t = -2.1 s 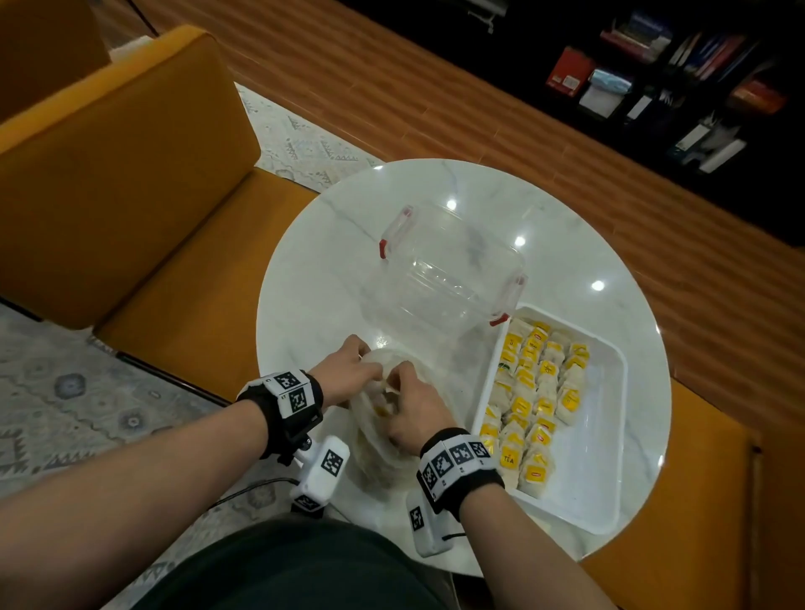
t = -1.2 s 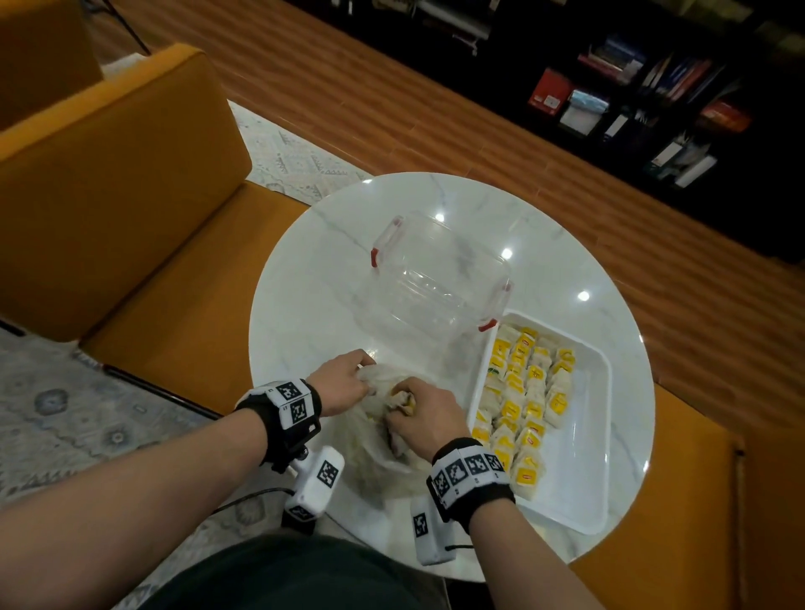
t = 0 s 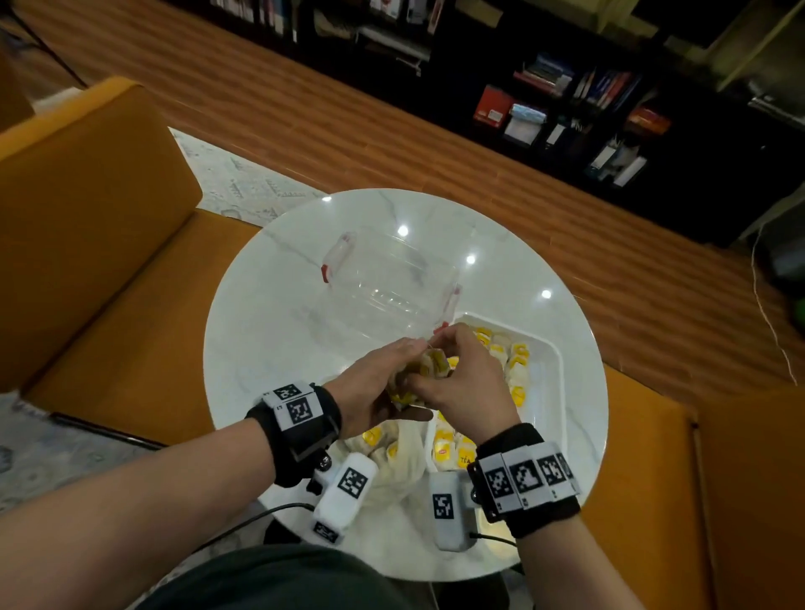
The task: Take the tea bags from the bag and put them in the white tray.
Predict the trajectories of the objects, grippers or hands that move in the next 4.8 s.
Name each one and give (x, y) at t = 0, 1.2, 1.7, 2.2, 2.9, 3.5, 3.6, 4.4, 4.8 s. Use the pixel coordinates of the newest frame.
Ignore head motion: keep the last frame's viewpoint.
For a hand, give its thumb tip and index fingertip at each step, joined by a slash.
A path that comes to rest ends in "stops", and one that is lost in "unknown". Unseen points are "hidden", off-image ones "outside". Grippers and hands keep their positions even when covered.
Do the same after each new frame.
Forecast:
bunch of yellow-tagged tea bags: (418, 374) (431, 354) (478, 371) (488, 379) (500, 392) (498, 378) (499, 378) (513, 383) (528, 378)
yellow-tagged tea bag: hidden hidden hidden (533, 408) (579, 402) (559, 418) (558, 423) (609, 384) (578, 397)
left hand: (426, 341)/(442, 358) (464, 368)/(455, 353) (498, 360)/(498, 354) (510, 364)/(505, 364) (521, 380)/(527, 369) (521, 354)/(519, 352) (522, 353)/(519, 353) (536, 365)/(531, 355) (562, 370)/(552, 360)
right hand: (409, 379)/(429, 347) (463, 361)/(470, 354) (505, 383)/(514, 361) (537, 406)/(536, 395) (580, 399)/(586, 369) (562, 429)/(560, 397) (563, 439)/(554, 401) (603, 390)/(598, 374) (574, 395)/(563, 365)

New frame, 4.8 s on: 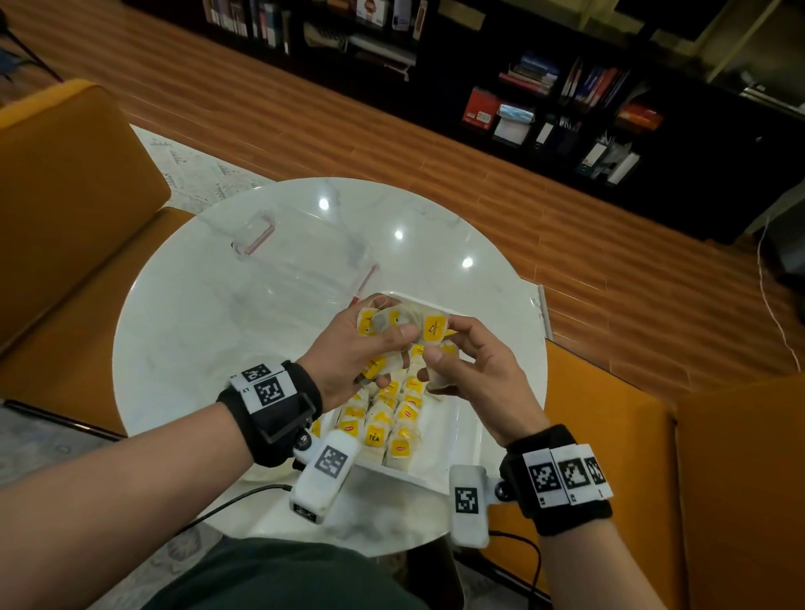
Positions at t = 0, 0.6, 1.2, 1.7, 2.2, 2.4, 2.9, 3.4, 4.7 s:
bunch of yellow-tagged tea bags: (382, 335) (379, 348) (393, 342) (393, 334) (400, 320) (400, 319) (396, 321) (405, 331) (393, 316)
yellow-tagged tea bag: (441, 356) (461, 325) (469, 353) (460, 351) (463, 354) (462, 351) (461, 340) (457, 345) (425, 351)
left hand: (417, 326)/(410, 317) (399, 326)/(419, 319) (419, 332)/(431, 339) (412, 332)/(417, 325) (438, 333)/(418, 322) (438, 334)/(415, 324) (433, 336)/(407, 324) (440, 351)/(419, 338) (427, 322)/(405, 317)
right hand: (429, 352)/(433, 326) (456, 326)/(447, 340) (462, 349)/(453, 343) (444, 366)/(460, 333) (466, 353)/(467, 346) (475, 342)/(466, 344) (475, 332)/(462, 325) (469, 336)/(454, 334) (433, 349)/(433, 327)

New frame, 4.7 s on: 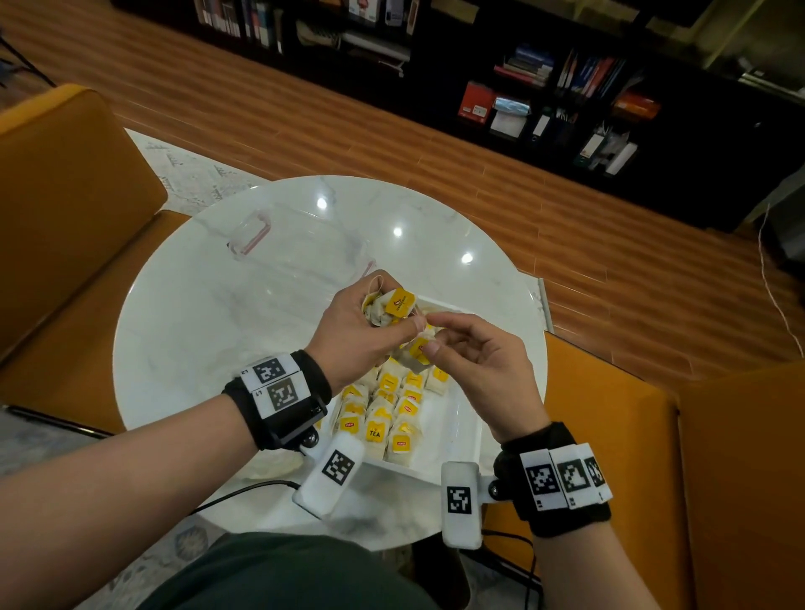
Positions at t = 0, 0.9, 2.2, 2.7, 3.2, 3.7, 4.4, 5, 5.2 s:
bunch of yellow-tagged tea bags: (389, 311) (389, 316) (385, 304) (385, 301) (391, 309) (396, 320) (400, 323) (403, 307) (400, 312)
yellow-tagged tea bag: (421, 345) (442, 339) (427, 337) (429, 328) (449, 333) (454, 337) (477, 328) (483, 338) (483, 338)
left hand: (422, 315)/(400, 311) (419, 322)/(397, 322) (419, 318)/(406, 312) (422, 309)/(406, 305) (430, 313)/(406, 308) (432, 332)/(410, 325) (421, 320)/(431, 307) (426, 298)/(433, 286) (422, 304)/(437, 296)
right hand: (429, 342)/(429, 321) (464, 330)/(465, 329) (455, 338)/(463, 308) (455, 335)/(452, 322) (435, 336)/(449, 307) (445, 336)/(460, 318) (463, 342)/(475, 305) (482, 357)/(472, 307) (477, 347)/(474, 307)

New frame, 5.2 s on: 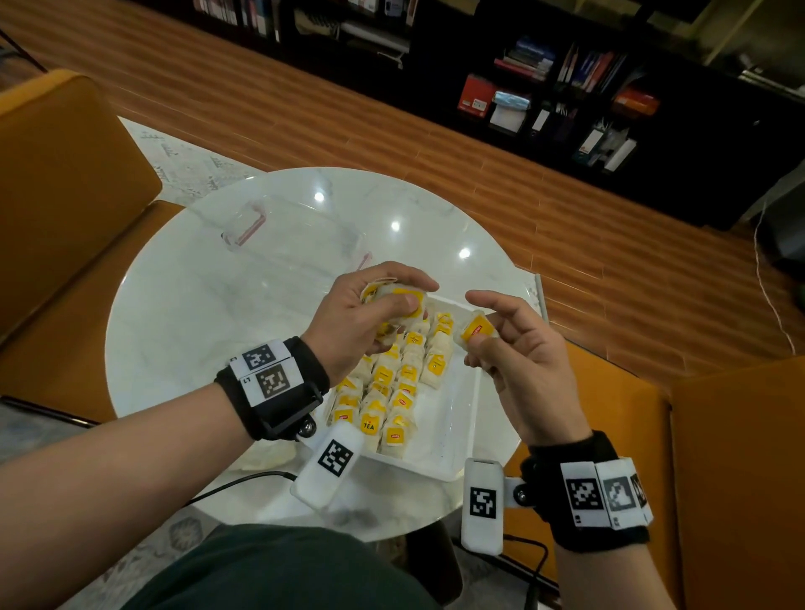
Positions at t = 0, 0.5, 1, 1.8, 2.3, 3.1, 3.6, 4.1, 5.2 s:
bunch of yellow-tagged tea bags: (394, 303) (405, 321) (404, 322) (386, 318) (390, 317) (388, 320) (386, 320) (394, 329) (354, 344)
yellow-tagged tea bag: (477, 331) (472, 321) (465, 328) (464, 320) (477, 320) (442, 318) (437, 317) (448, 331) (433, 372)
left hand: (416, 295)/(431, 287) (444, 327)/(442, 325) (441, 326)/(436, 327) (413, 316)/(419, 312) (426, 319)/(419, 313) (423, 318)/(408, 323) (429, 317)/(416, 323) (436, 340)/(422, 328) (377, 326)/(382, 322)
right hand: (470, 340)/(468, 299) (471, 326)/(479, 316) (469, 331)/(469, 326) (462, 337)/(475, 324) (488, 317)/(493, 312) (449, 331)/(457, 324) (446, 330)/(451, 314) (453, 331)/(458, 315) (448, 371)/(440, 371)

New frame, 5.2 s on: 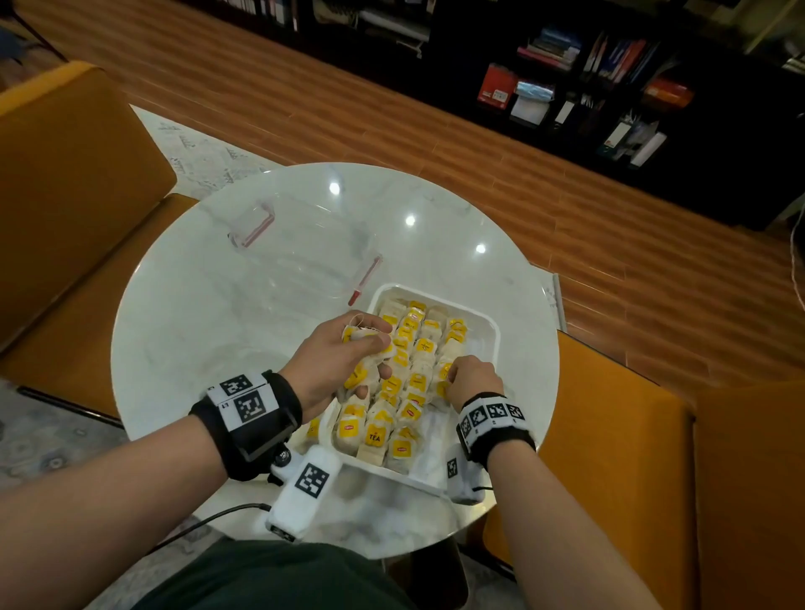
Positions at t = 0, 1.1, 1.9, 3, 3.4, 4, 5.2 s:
bunch of yellow-tagged tea bags: (361, 356) (396, 383) (385, 358) (364, 355) (369, 359) (396, 392) (385, 344)
yellow-tagged tea bag: hidden (451, 352) (455, 389) (441, 400) (438, 411) stops
yellow-tagged tea bag: hidden hidden hidden hidden hidden (442, 365) (424, 382)
left hand: (385, 339)/(390, 334) (411, 397)/(432, 359) (412, 355)/(409, 343) (393, 354)/(391, 344) (401, 358)/(400, 347) (409, 389)/(423, 360) (405, 340)/(414, 332)
right hand: (460, 381)/(452, 381) (469, 346)/(466, 343) (467, 387)/(467, 384) (453, 395)/(446, 396) (429, 360)/(428, 363) (454, 358)/(452, 365) (441, 370)/(448, 380)

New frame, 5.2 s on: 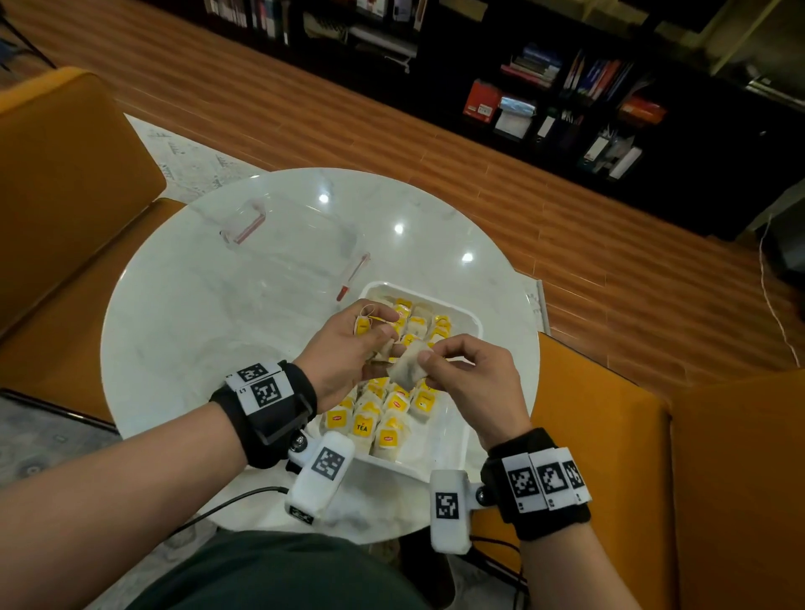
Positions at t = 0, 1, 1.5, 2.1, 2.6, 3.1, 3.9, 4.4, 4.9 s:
bunch of yellow-tagged tea bags: (371, 332) (389, 340) hidden hidden (351, 344) (340, 340) (377, 355) (387, 349) (380, 351)
yellow-tagged tea bag: (407, 366) (425, 342) (414, 347) (419, 374) (419, 426) (421, 409) (416, 414) stops
yellow-tagged tea bag: hidden hidden hidden hidden hidden hidden (398, 372) (407, 380) (434, 364)
left hand: (390, 328)/(398, 320) (437, 353)/(432, 326) (408, 340)/(414, 339) (410, 365)/(417, 363) (358, 364)/(375, 342) (355, 361)/(361, 339) (401, 400)/(420, 344) (393, 389)/(426, 343) (412, 347)/(415, 343)
right hand: (423, 355)/(430, 364) (438, 332)/(437, 325) (421, 340)/(430, 332) (433, 368)/(430, 358) (429, 421)/(416, 420) (437, 399)/(428, 403) (411, 389)/(395, 356) (407, 381)/(415, 376) (445, 363)/(442, 351)

